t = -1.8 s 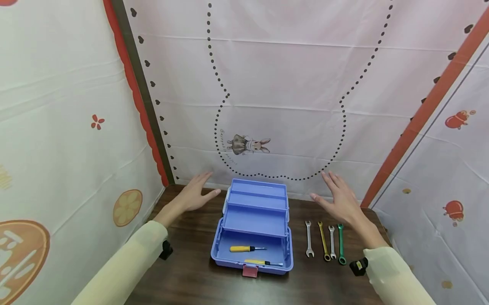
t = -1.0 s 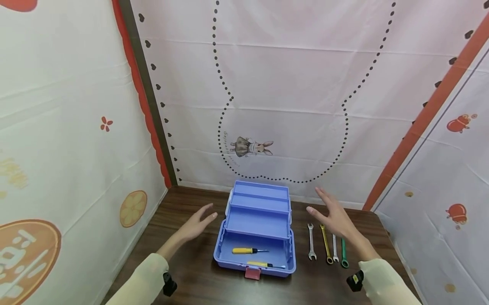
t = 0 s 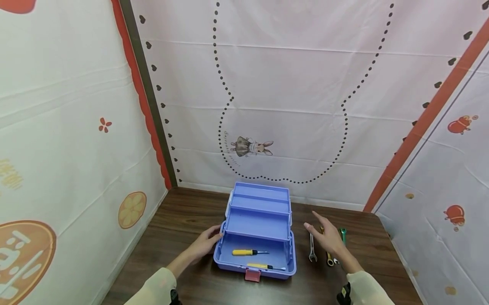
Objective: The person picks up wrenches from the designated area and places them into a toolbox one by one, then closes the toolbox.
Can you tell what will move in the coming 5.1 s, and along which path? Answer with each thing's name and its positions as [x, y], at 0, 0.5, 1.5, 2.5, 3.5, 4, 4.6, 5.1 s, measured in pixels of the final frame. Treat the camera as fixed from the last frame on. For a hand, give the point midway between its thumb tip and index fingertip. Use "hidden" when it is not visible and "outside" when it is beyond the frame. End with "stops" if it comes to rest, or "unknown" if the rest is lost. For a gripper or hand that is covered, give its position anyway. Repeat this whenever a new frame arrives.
right hand: [308, 218] [304, 225] [304, 236] [306, 243] [306, 246] [307, 246] [307, 245] [307, 241]

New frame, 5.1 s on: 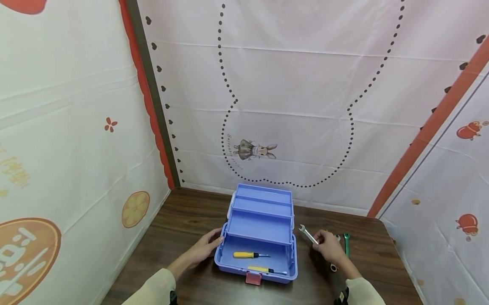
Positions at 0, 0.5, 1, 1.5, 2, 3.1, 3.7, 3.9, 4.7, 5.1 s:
large silver open-end wrench: [315, 241] [315, 233] [318, 227] [315, 217] [304, 217] [280, 217] [271, 224] [269, 227] [265, 235] [266, 233]
right hand: [312, 245] [315, 238] [318, 232] [315, 222] [302, 219] [279, 221] [268, 228] [266, 231] [261, 239] [262, 237]

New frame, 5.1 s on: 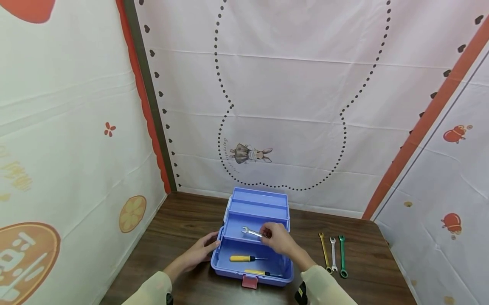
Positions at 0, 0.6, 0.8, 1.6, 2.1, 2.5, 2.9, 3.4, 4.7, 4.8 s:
right hand: [257, 239] [258, 238] [258, 239] [259, 237] [265, 236] [273, 235] [278, 235] [294, 234] [325, 250] [325, 250]

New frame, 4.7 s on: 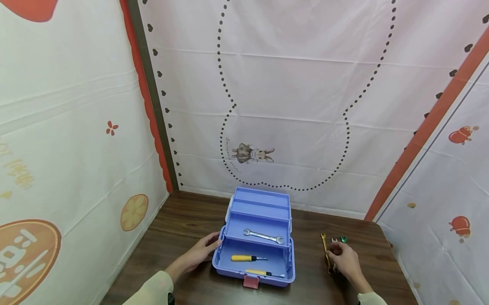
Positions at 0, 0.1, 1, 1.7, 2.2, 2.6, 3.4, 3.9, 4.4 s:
gold combination wrench: [326, 252] [326, 252] [322, 251] [320, 251] [320, 251] [320, 251] [314, 244] [311, 231] [300, 227]
right hand: [327, 251] [327, 250] [320, 250] [319, 252] [318, 254] [319, 254] [313, 246] [308, 230] [294, 226]

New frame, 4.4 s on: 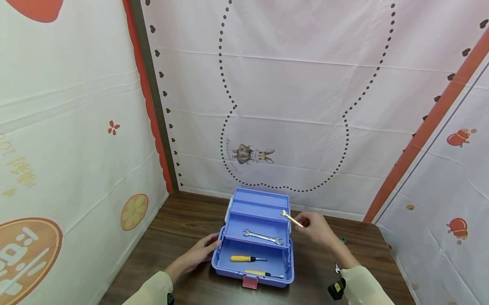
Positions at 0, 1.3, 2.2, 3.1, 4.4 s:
gold combination wrench: [300, 225] [269, 226] [263, 231] [261, 235] [262, 241]
right hand: [293, 227] [264, 228] [257, 234] [256, 238] [267, 233]

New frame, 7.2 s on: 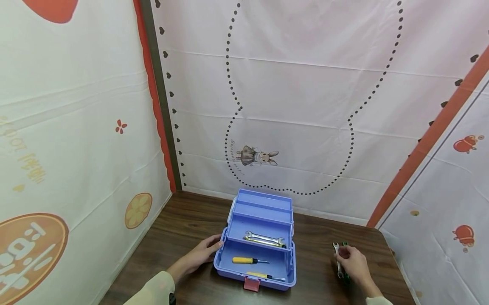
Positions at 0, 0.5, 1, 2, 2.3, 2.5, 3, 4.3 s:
small silver open-end wrench: [338, 260] [338, 260] [338, 260] [333, 257] [333, 257] [332, 257] [329, 254] [316, 232]
right hand: [335, 254] [334, 258] [335, 260] [331, 262] [331, 262] [330, 260] [328, 258] [314, 234]

